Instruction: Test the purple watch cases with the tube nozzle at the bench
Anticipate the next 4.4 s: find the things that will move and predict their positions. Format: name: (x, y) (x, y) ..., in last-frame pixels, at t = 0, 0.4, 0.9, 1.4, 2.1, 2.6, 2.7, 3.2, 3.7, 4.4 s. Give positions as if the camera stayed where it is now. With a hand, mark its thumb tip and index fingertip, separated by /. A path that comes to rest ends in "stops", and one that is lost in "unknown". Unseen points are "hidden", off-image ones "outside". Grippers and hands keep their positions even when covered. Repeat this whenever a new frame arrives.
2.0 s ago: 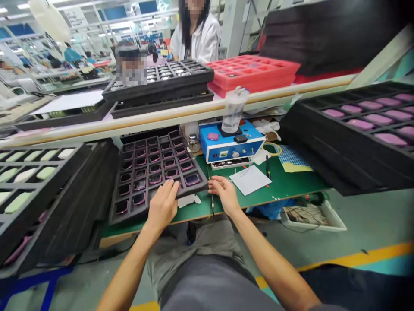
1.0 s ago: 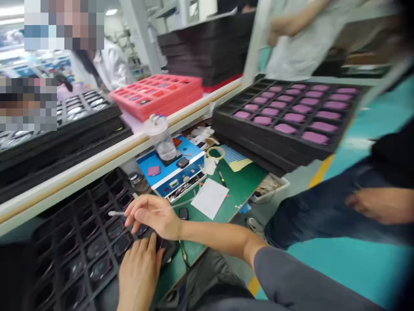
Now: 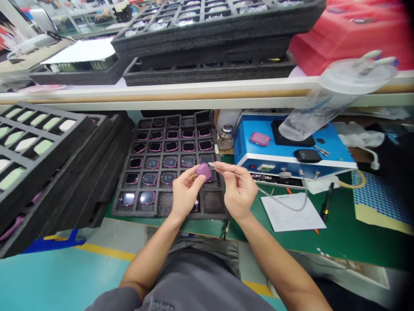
clear tube with nozzle: (262, 191) (257, 183) (258, 182) (257, 183) (262, 179) stops
right hand: (225, 172)/(221, 167) (223, 174)/(217, 170) (224, 172)/(217, 170) (224, 172)/(217, 170) (223, 166)/(215, 165) stops

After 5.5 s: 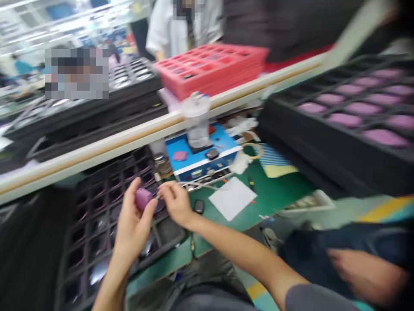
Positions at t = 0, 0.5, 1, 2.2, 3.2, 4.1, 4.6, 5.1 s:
clear tube with nozzle: (196, 184) hidden hidden (187, 199) (183, 199) (187, 198) (192, 196) (192, 195)
purple watch case: (144, 200) (311, 80) hidden hidden hidden hidden (292, 97) (292, 97)
purple watch case: hidden hidden (166, 198) (149, 205) (147, 202) (150, 199) stops
left hand: (163, 198)/(149, 180) (298, 90)/(314, 79) (255, 193)/(262, 189) (154, 205)/(153, 199) (155, 204)/(153, 198) (154, 202)/(151, 197) (153, 200)/(149, 195) (153, 199)/(148, 194)

